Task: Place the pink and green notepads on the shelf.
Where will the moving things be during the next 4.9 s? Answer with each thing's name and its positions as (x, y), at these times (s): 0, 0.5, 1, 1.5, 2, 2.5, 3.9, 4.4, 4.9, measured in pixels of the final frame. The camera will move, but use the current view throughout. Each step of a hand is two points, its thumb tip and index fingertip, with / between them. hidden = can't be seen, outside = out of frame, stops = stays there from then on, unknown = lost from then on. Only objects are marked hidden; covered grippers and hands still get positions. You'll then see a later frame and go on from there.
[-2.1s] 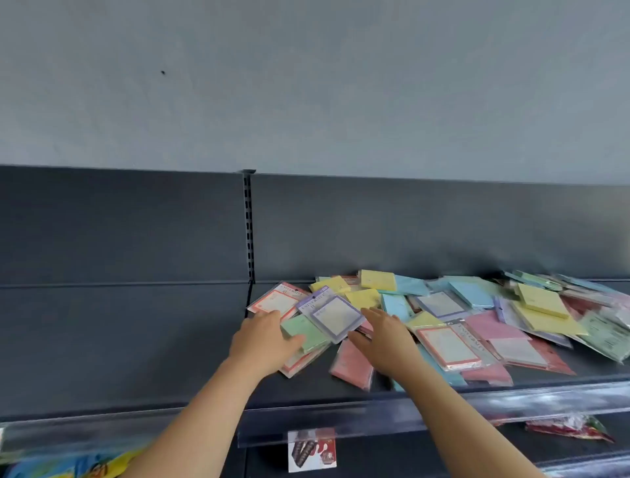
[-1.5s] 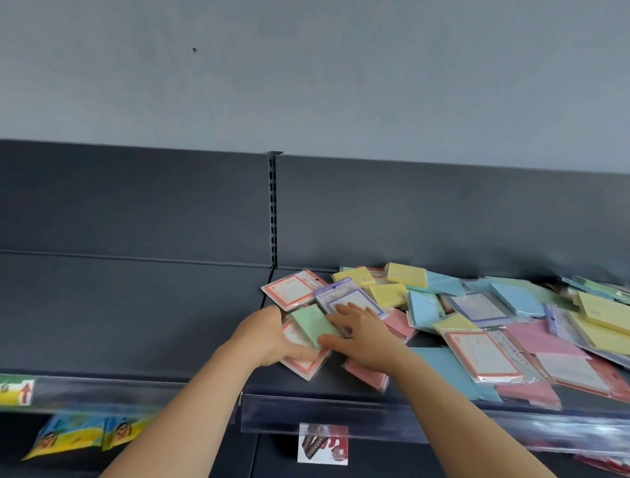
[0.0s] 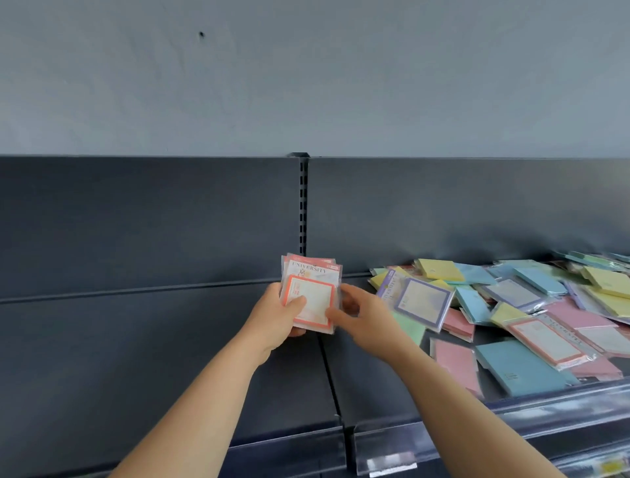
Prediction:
red-bordered notepad packs: (310, 294) (181, 313) outside outside outside outside outside stops
left hand: (299, 295)/(300, 286) (161, 324)/(159, 305) outside outside outside outside outside (164, 403)/(188, 370) (340, 336)/(344, 318)
right hand: (326, 308)/(327, 294) (205, 321)/(208, 299) (8, 374)/(22, 351) outside outside outside outside (215, 438)/(250, 392) (395, 368)/(408, 353)

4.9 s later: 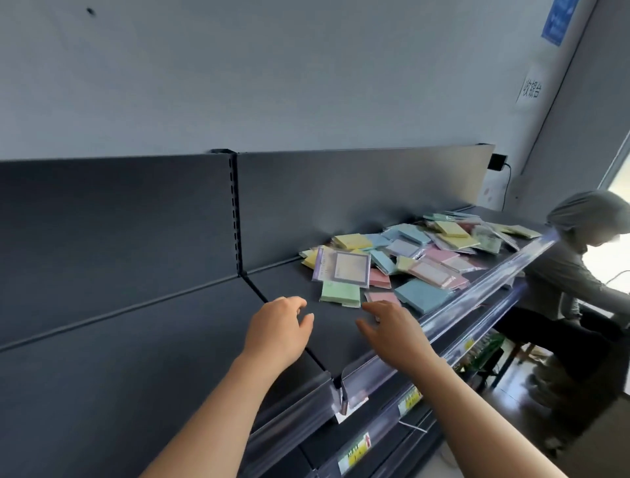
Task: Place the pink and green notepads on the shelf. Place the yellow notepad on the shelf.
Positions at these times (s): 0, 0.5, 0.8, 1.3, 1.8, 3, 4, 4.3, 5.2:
green notepad: (341, 293) (341, 293) (339, 301) (315, 298) (216, 330) hidden hidden hidden hidden
pink notepad: (382, 299) (382, 299) (386, 306) (366, 298) (269, 317) outside outside outside hidden
left hand: (310, 307)/(306, 293) (346, 291)/(339, 279) (348, 302)/(325, 295) (309, 301)/(288, 274) (203, 341)/(200, 323) unknown
right hand: (358, 318)/(360, 306) (381, 300)/(376, 305) (384, 312)/(370, 291) (361, 294)/(348, 278) (266, 318)/(264, 297) outside outside outside (312, 360)/(308, 332)

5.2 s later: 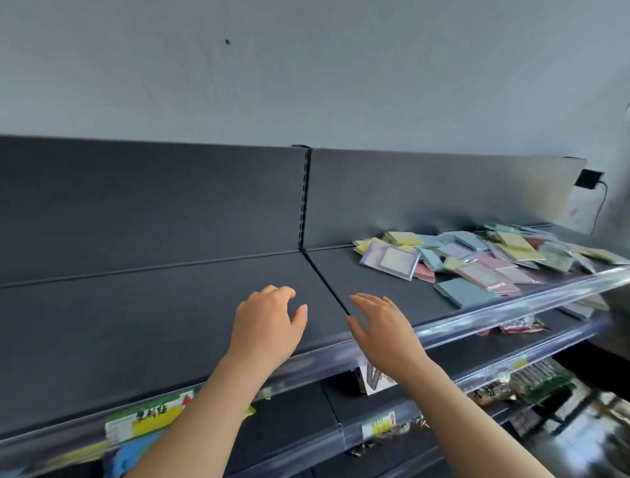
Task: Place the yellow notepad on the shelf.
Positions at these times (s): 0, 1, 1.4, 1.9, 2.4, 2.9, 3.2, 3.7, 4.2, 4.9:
yellow notepad: (364, 245) (364, 245) (364, 245) (364, 245) (368, 244) (374, 245) (376, 253) (358, 268) (365, 267) (251, 285)
yellow notepad: (411, 248) (411, 248) (411, 248) (408, 252) (412, 255) (428, 234) (429, 247) (431, 250) (418, 255) (278, 274)
purple-bordered notepad pack: (391, 259) (395, 260) (387, 263) (368, 277) stops
left hand: (304, 298)/(295, 284) (396, 263)/(363, 252) (397, 269)/(362, 258) (375, 255)/(346, 240) (375, 255)/(365, 247) (382, 247)/(374, 243) (385, 255)/(377, 250) (360, 267)/(353, 265) (364, 266)/(359, 264) (243, 284)/(242, 285)
right hand: (350, 312)/(350, 294) (437, 266)/(436, 261) (429, 261)/(429, 254) (412, 259)/(402, 242) (408, 265)/(405, 247) (420, 239)/(428, 243) (421, 248)/(424, 255) (425, 251)/(430, 257) (409, 258)/(418, 262) (274, 277)/(262, 286)

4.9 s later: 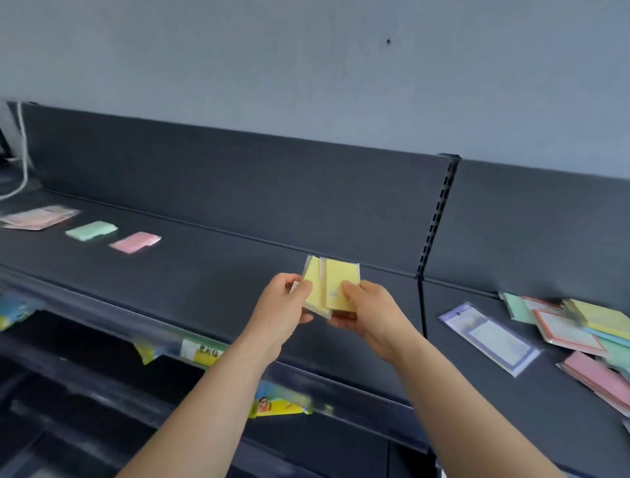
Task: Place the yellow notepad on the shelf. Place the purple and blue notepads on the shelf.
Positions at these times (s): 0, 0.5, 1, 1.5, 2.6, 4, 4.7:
yellow notepad: (314, 285) (155, 261) (162, 245) (163, 250) stops
yellow notepad: (342, 285) (201, 268) (192, 252) (189, 258) (183, 253) stops
purple-bordered notepad pack: (490, 338) (490, 338) (490, 338) (490, 338) (490, 338) (496, 348) (490, 363)
blue notepad: outside outside outside outside outside outside (613, 420)
left hand: (307, 281)/(307, 281) (158, 270)/(156, 262) (151, 248)/(153, 241) (151, 249)/(155, 254) (346, 295)/(354, 282) (484, 329)/(485, 331) (488, 367)/(476, 346)
right hand: (345, 288)/(332, 292) (192, 270)/(193, 261) (179, 246)/(193, 239) (174, 249)/(187, 249) (390, 318)/(407, 303) (628, 418)/outside (589, 446)/outside

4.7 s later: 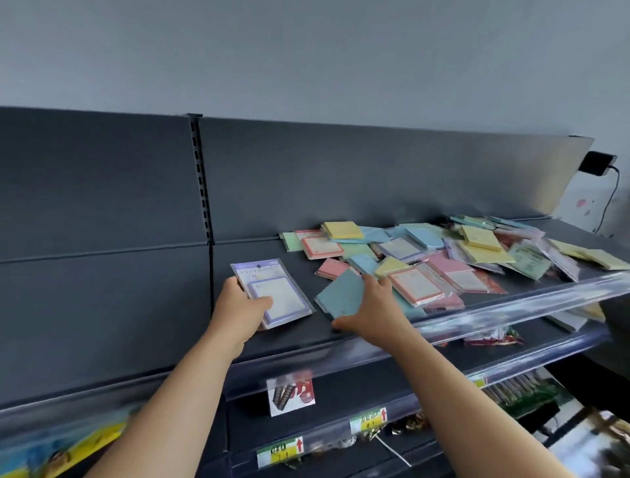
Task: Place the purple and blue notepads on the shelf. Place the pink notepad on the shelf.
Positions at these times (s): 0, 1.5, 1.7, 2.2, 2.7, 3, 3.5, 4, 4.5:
purple-bordered notepad pack: (273, 293) outside outside outside stops
blue notepad: (344, 295) outside outside (8, 310) (34, 307) stops
pink notepad: (333, 269) (333, 269) (333, 269) (333, 269) (333, 269) (333, 269) (333, 269) (332, 269) (321, 250)
single red-bordered notepad pack: (319, 244) (319, 244) (319, 244) (319, 244) (319, 244) (319, 244) (319, 244) (303, 250) (294, 260)
left hand: (267, 297)/(256, 284) outside outside outside outside (121, 272)/(135, 264) (291, 252)/(288, 244) (303, 257)/(303, 263) (294, 269)/(276, 254)
right hand: (331, 319)/(360, 279) outside/(22, 302) outside outside/(13, 287) (66, 300)/(89, 272) (197, 277)/(209, 259) (335, 270)/(339, 264) (329, 276)/(331, 258) (316, 261)/(323, 243)

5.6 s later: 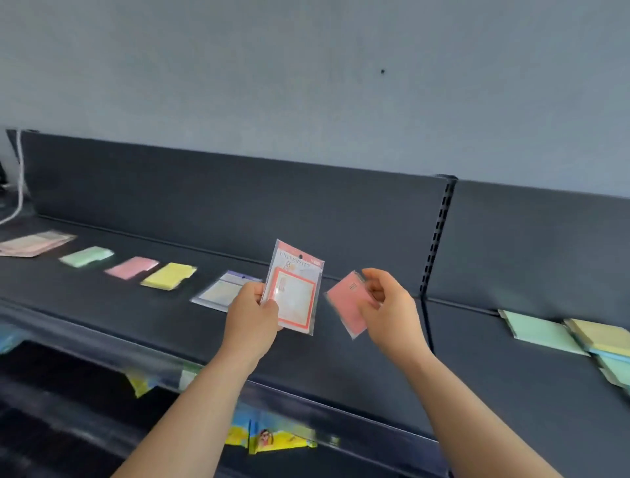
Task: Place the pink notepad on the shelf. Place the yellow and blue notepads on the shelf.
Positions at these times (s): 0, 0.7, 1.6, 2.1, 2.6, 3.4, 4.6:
pink notepad: (350, 303) (126, 272) (111, 260) (108, 256) (108, 256) (108, 256) hidden
single red-bordered notepad pack: (292, 287) (74, 269) (47, 236) (20, 235) outside hidden hidden
left hand: (269, 301)/(277, 290) (46, 278)/(51, 270) (22, 236)/(37, 233) outside/(6, 239) (53, 235)/(62, 230) (195, 288)/(210, 279) (500, 340)/(499, 324)
right hand: (369, 303)/(360, 273) (160, 275)/(153, 253) (137, 257)/(150, 249) (98, 252)/(116, 237) (104, 247)/(116, 239) (232, 308)/(249, 290) (580, 380)/(593, 368)

